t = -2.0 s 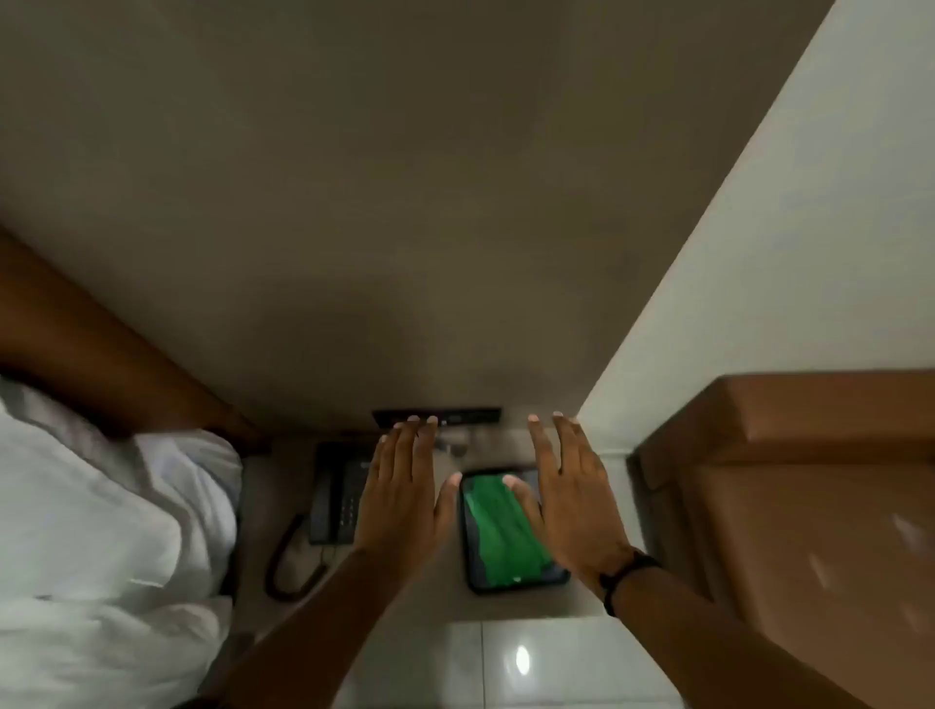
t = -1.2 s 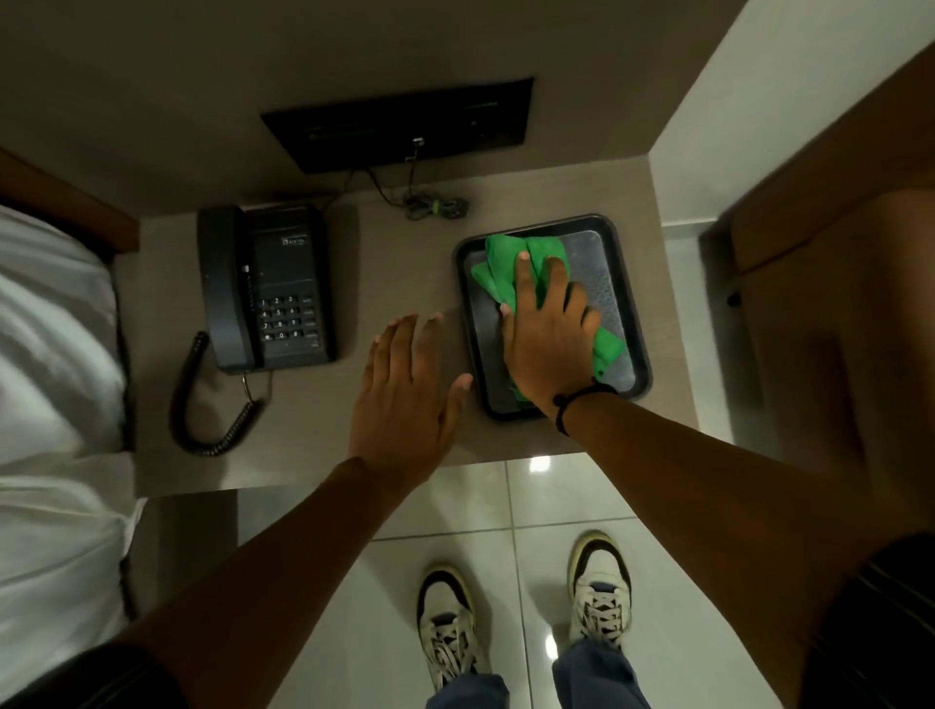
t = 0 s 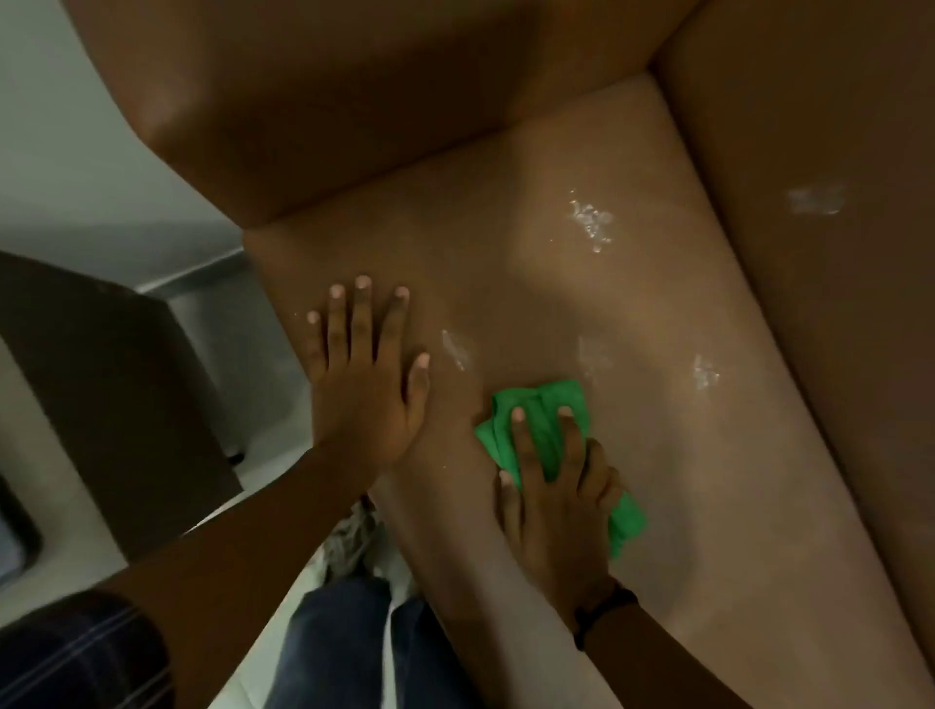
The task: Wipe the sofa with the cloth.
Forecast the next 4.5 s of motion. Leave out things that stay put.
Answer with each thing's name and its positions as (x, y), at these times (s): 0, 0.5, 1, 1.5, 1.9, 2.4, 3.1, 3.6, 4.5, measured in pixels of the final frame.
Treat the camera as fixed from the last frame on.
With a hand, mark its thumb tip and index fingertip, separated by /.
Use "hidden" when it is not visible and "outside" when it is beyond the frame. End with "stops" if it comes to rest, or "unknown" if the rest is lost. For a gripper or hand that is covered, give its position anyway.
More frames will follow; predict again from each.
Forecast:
green cloth: (552, 453) (525, 413) (539, 418) (541, 363) (616, 398) (665, 389) (636, 497) (769, 411) (729, 244)
left hand: (417, 352)/(388, 289) (413, 351)/(387, 288) (412, 348)/(386, 288) (408, 350)/(383, 290) (452, 339)/(434, 273) (508, 328)/(496, 262) (505, 325)/(498, 259) (507, 323)/(496, 258) (529, 258)/(512, 192)
right hand: (505, 472)/(523, 416) (483, 467)/(491, 400) (490, 446)/(501, 386) (482, 369)/(502, 312) (550, 405)/(575, 348) (589, 399)/(626, 350) (566, 515)/(593, 457) (686, 418)/(720, 376) (663, 253)/(694, 218)

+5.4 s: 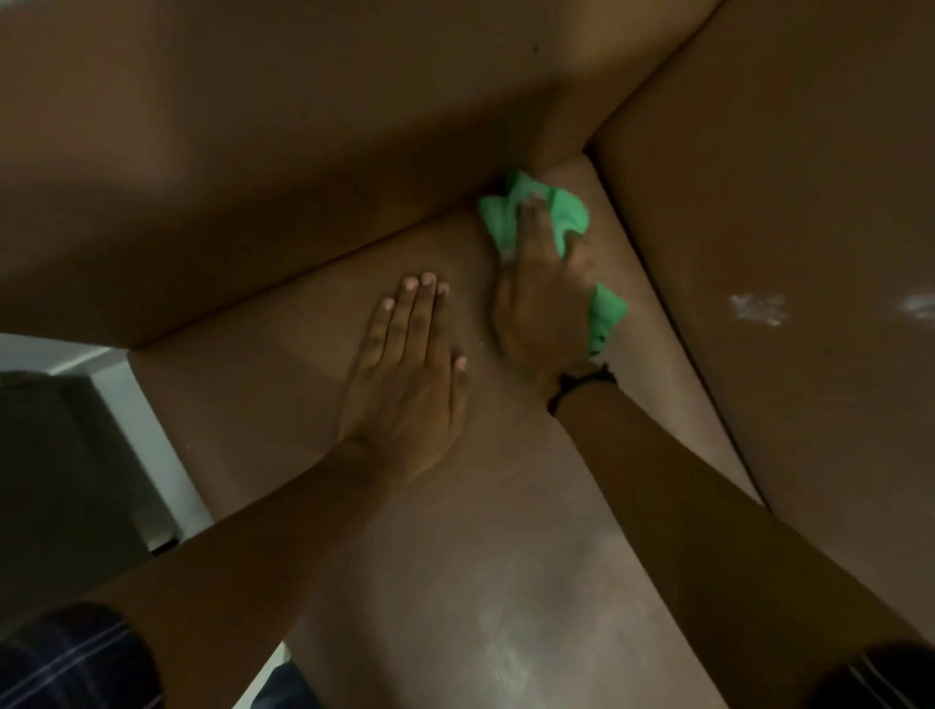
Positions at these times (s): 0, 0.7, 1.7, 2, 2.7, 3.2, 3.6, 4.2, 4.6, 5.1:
green cloth: (546, 256) (597, 277) (504, 346) (568, 363) (608, 438) (827, 360) (835, 348) outside outside outside
left hand: (451, 350)/(425, 282) (439, 359)/(412, 285) (433, 361)/(410, 289) (439, 367)/(427, 299) (517, 393)/(496, 321) (655, 353)/(635, 284) (656, 350)/(636, 279) (652, 346)/(632, 279) (653, 350)/(632, 284) (660, 386)/(629, 319)
right hand: (516, 262)/(541, 213) (550, 288)/(573, 236) (467, 407)/(468, 339) (524, 369)/(554, 311) (587, 447)/(589, 391) (819, 403)/(764, 355) (819, 391)/(759, 345) outside outside outside/(913, 175)

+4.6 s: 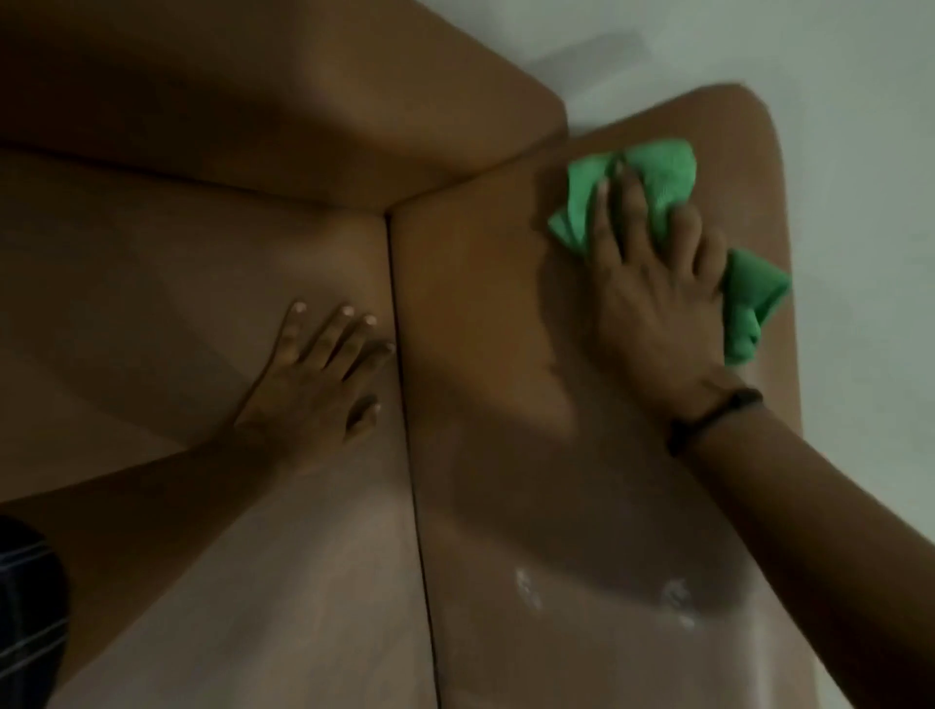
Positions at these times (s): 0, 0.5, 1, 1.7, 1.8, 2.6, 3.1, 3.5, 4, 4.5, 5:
green cloth: (660, 238) (602, 352) (492, 511) (525, 518) (510, 565) (526, 497) (586, 579) (636, 589) (674, 548) (408, 601) (389, 588)
left hand: (375, 398)/(379, 336) (368, 431)/(366, 364) (376, 539)/(364, 468) (371, 544)/(358, 475) (370, 544)/(358, 474) (365, 542)/(354, 476) (368, 541)/(358, 474) (368, 545)/(358, 476) (368, 545)/(358, 478) (242, 504)/(249, 421) (219, 482)/(216, 395)
right hand: (629, 267)/(651, 182) (558, 396)/(548, 325) (477, 546)/(457, 474) (484, 564)/(477, 498) (478, 606)/(468, 539) (491, 529)/(477, 467) (568, 606)/(552, 546) (601, 607)/(597, 540) (619, 564)/(627, 497) (377, 606)/(401, 548) (350, 591)/(379, 529)

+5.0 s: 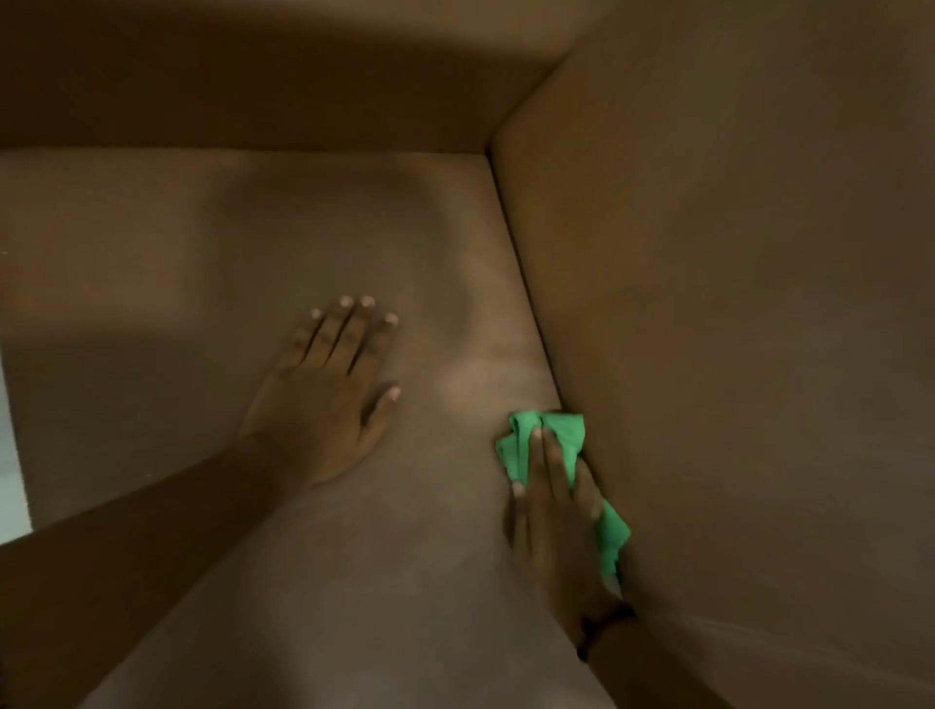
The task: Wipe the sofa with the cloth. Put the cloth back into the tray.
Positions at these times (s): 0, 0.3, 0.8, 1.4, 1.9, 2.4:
green cloth: (557, 482) (504, 302) (490, 291) (454, 296) (315, 502) outside
left hand: (390, 382)/(377, 309) (387, 381)/(376, 310) (408, 348)/(387, 281) (350, 346)/(313, 274) (136, 438)/(112, 345) unknown
right hand: (519, 485)/(535, 431) (480, 323)/(502, 281) (467, 300)/(486, 256) (423, 306)/(428, 259) (266, 502)/(288, 434) unknown

